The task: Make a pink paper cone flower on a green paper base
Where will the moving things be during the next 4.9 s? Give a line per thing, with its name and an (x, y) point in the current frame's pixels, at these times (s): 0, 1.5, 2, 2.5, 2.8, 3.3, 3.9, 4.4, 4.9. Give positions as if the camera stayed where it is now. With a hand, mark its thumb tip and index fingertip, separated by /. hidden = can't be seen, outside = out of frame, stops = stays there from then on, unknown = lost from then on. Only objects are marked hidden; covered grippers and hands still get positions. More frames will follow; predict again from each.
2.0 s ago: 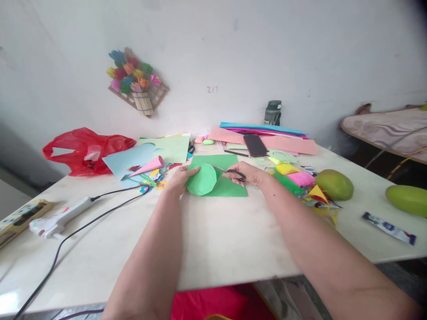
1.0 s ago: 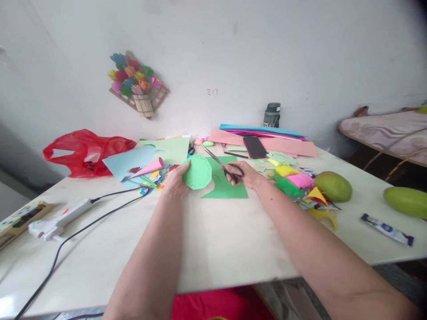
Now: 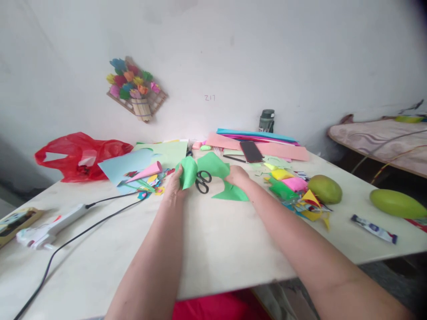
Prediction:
green paper circle: (188, 172) (175, 172) (168, 171) (168, 169) (167, 174) (166, 170) (173, 167) (184, 165) (196, 163)
green paper sheet with cutout: (219, 172) (179, 146) (181, 154) (177, 154) (168, 136) (159, 151) stops
left hand: (182, 165)/(185, 162) (168, 161)/(173, 160) (162, 163)/(163, 161) (163, 162)/(165, 162) (162, 162)/(163, 162) (162, 163)/(163, 162) (163, 162)/(166, 159) (174, 162)/(173, 159) (183, 162)/(184, 158)
right hand: (225, 180)/(227, 175) (191, 143)/(192, 146) (194, 155)/(191, 155) (182, 151)/(187, 147) (172, 132)/(180, 123) (172, 151)/(174, 143) (182, 192)/(175, 181) (215, 178)/(221, 170) (234, 172)/(233, 170)

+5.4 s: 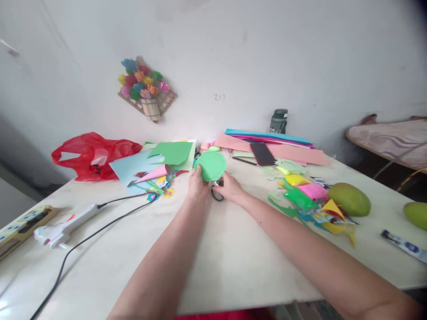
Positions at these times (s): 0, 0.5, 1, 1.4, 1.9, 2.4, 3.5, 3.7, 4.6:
green paper circle: (211, 165) (212, 170) (214, 172) (215, 173) (214, 177) (214, 183) stops
black-handled scissors: (216, 188) (239, 174) (248, 176) stops
pink paper cone: (155, 173) (155, 173) (155, 173) (155, 173) (155, 173) (163, 169) (161, 168) (163, 167) (218, 159)
left hand: (200, 164)/(201, 162) (202, 165)/(203, 163) (204, 166)/(206, 166) (207, 168)/(207, 173) (187, 164)/(187, 165) (164, 178)/(161, 165) (150, 176)/(159, 163) (157, 175)/(162, 164) (216, 160)/(222, 143)
right hand: (213, 187)/(216, 175) (231, 164)/(231, 167) (221, 168)/(225, 172) (223, 169)/(225, 174) (224, 171)/(227, 178) (223, 177)/(224, 168) (223, 178)/(221, 174) (224, 178)/(220, 175) (213, 168)/(218, 156)

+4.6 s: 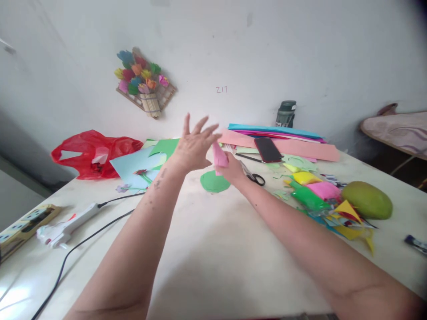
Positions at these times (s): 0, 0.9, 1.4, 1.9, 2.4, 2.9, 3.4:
pink paper cone: (220, 156) (212, 164) (213, 163) (213, 166) (214, 166) (209, 164) (207, 167)
left hand: (217, 157)/(223, 139) (215, 167)/(213, 164) unknown
right hand: (215, 166)/(220, 153) (218, 168)/(213, 159) (217, 173)/(211, 164) (221, 178)/(210, 172) (216, 181)/(212, 176) (224, 168)/(216, 163) (216, 174)/(211, 162)

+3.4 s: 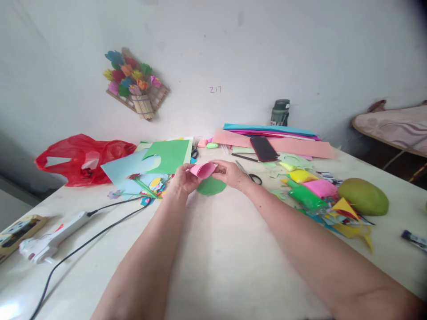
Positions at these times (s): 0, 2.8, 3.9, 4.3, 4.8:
black-handled scissors: (250, 175) hidden (224, 172) stops
pink paper cone: (202, 170) (195, 178) stops

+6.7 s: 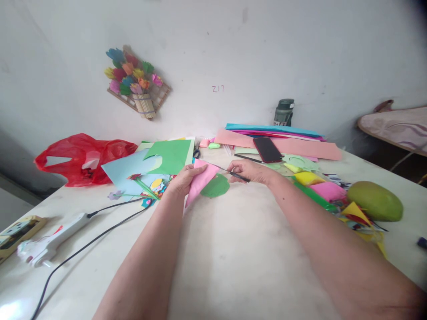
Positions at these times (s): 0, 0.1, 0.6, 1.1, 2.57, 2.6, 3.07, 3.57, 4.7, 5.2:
black-handled scissors: (231, 172) (231, 172) (232, 172) (239, 166) (247, 174) (247, 174) (251, 174) stops
pink paper cone: (202, 179) (202, 179) (204, 178) (212, 173) (208, 180) (208, 180) (207, 179) (223, 152) (211, 171) (213, 168)
left hand: (207, 168)/(211, 168) (209, 169)/(212, 168) (211, 167)/(214, 166) (219, 162)/(222, 160) (217, 170)/(218, 168) (217, 170)/(218, 168) (216, 170)/(219, 167) (210, 170)/(206, 143) unknown
right hand: (228, 181)/(228, 175) (227, 181)/(228, 175) (229, 179)/(229, 173) (236, 174)/(236, 169) (241, 169)/(240, 169) (240, 168)/(239, 168) (221, 165)/(222, 168) (229, 157)/(229, 159) (223, 177)/(213, 174) (214, 176)/(214, 176)

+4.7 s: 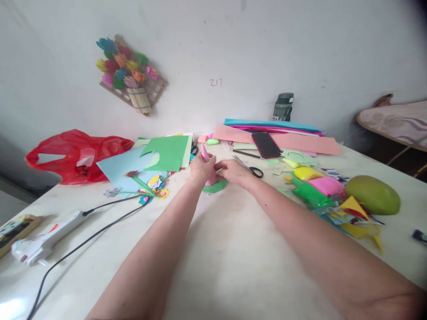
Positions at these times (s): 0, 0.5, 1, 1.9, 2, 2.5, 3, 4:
right hand: (221, 173)/(211, 170) (212, 172)/(212, 172) (216, 176)/(212, 177) (221, 174)/(219, 174) (221, 174)/(218, 174) (221, 174)/(218, 174) (226, 170)/(221, 166) (218, 177)/(216, 172)

